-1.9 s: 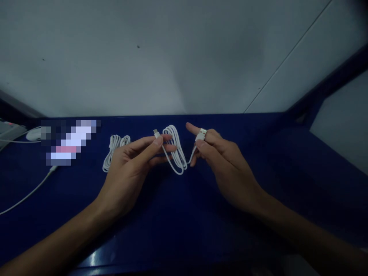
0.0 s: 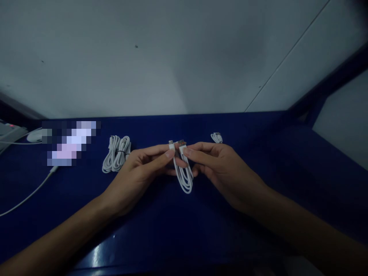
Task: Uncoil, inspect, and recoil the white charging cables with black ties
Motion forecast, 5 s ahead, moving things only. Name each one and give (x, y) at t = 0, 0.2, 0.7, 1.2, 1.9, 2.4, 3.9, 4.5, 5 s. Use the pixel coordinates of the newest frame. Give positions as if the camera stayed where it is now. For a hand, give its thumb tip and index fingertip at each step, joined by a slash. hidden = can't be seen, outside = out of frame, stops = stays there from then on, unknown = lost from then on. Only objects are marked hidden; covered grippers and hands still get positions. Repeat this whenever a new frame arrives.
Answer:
left hand: (176, 150)/(191, 146) (176, 150)/(191, 145) (175, 150)/(192, 148) (176, 149)/(193, 152) (175, 150)/(191, 155) (175, 150)/(191, 152) (175, 149)/(192, 156) stops

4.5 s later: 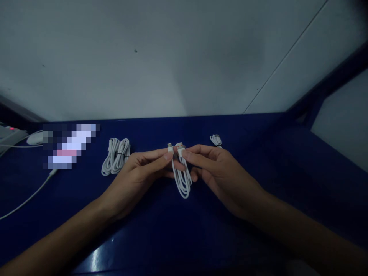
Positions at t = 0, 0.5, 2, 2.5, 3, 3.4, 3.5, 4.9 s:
white USB charging cable: (182, 171) (182, 171) (180, 170) (177, 169) (174, 164) (176, 162) (175, 162) (181, 158)
left hand: (173, 152)/(190, 160) (174, 152)/(191, 158) (173, 152)/(182, 150) (174, 152)/(176, 155) (160, 141)/(158, 148) (176, 155)/(185, 153) (177, 157)/(186, 152) (161, 142)/(175, 147)
right hand: (180, 150)/(179, 162) (179, 151)/(179, 162) (182, 150)/(176, 159) (180, 153)/(177, 157) (185, 146)/(182, 154) (189, 140)/(187, 149) (189, 140)/(187, 149) (189, 138)/(177, 151)

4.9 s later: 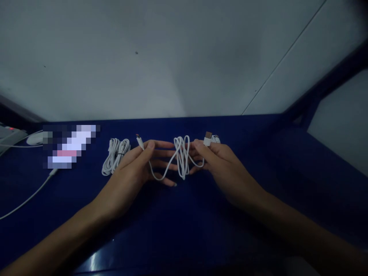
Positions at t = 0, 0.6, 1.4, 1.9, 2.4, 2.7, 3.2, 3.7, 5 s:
white USB charging cable: (181, 157) (175, 159) (175, 161) (176, 162) (177, 158) (178, 159) (178, 158) (177, 153) (170, 152)
left hand: (161, 141)/(175, 147) (168, 146)/(173, 161) (171, 151)/(168, 158) (169, 146)/(169, 157) (167, 142)/(169, 153) (170, 148)/(166, 154) (173, 156)/(167, 147) (166, 147)/(167, 143) (160, 142)/(159, 144)
right hand: (189, 138)/(177, 150) (185, 144)/(170, 155) (187, 142)/(174, 155) (174, 155)/(174, 164) (180, 150)/(174, 154) (179, 149)/(176, 153) (182, 145)/(179, 154) (188, 140)/(182, 147) (186, 144)/(186, 162)

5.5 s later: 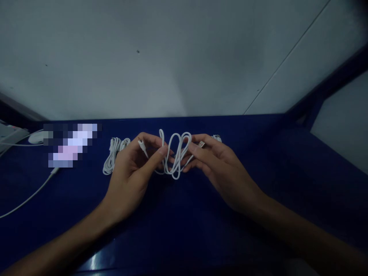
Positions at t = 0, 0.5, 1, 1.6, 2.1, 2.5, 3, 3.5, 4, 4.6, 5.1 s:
white USB charging cable: (174, 154) (175, 155) (175, 153) (177, 155) (178, 156) (178, 154) (180, 159) (181, 164) (188, 172) (181, 164) (185, 158)
left hand: (172, 147)/(167, 149) (171, 146)/(164, 148) (171, 146)/(163, 144) (181, 159)/(170, 150) (175, 158)/(169, 148) (173, 148)/(174, 140) (187, 157)/(189, 143) (175, 155)/(180, 138) (180, 166)/(182, 136) (172, 150)/(161, 112) (161, 159)/(173, 136)
right hand: (186, 143)/(182, 145) (186, 144)/(185, 149) (190, 144)/(190, 145) (193, 142)/(194, 145) (194, 140)/(188, 141) (191, 141)/(181, 149) (181, 158)/(182, 163) (180, 151)/(185, 164) (178, 155)/(195, 165) (175, 184)/(184, 175) (193, 149)/(199, 147)

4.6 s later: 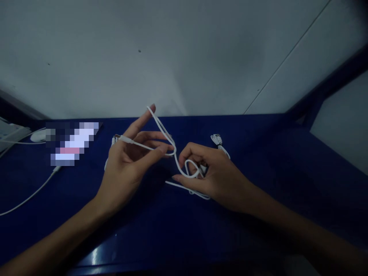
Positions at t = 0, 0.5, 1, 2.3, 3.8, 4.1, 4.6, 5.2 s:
white USB charging cable: (180, 161) (183, 155) (182, 153) (166, 146) (176, 148) (180, 152) (179, 152) (178, 155)
left hand: (171, 147)/(161, 110) (161, 156)/(173, 134) (172, 150)/(170, 130) (176, 159)/(162, 120) (168, 143)/(169, 131) (170, 143)/(170, 143) (172, 147)/(181, 141) (187, 163)/(183, 150)
right hand: (174, 180)/(183, 171) (191, 146)/(198, 145) (190, 145)/(192, 140) (193, 151)/(181, 124) (182, 142)/(176, 148) (187, 139)/(181, 144) (183, 144)/(180, 144) (182, 147)/(181, 148)

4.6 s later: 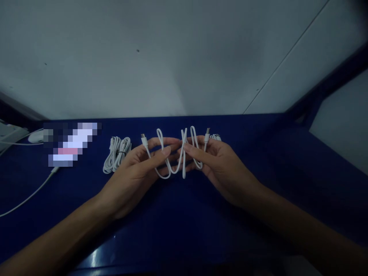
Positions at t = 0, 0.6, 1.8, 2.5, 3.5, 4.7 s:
white USB charging cable: (178, 153) (178, 156) (178, 150) (175, 155) (173, 155) (170, 149)
left hand: (172, 148)/(181, 141) (187, 164)/(183, 150) (174, 151)/(174, 149) (176, 153)/(182, 147) (175, 152)/(180, 145) (162, 139)/(161, 150)
right hand: (183, 145)/(180, 145) (181, 148)/(180, 148) (191, 140)/(190, 142) (185, 140)/(178, 149) (184, 145)/(179, 149) (174, 168)/(179, 192)

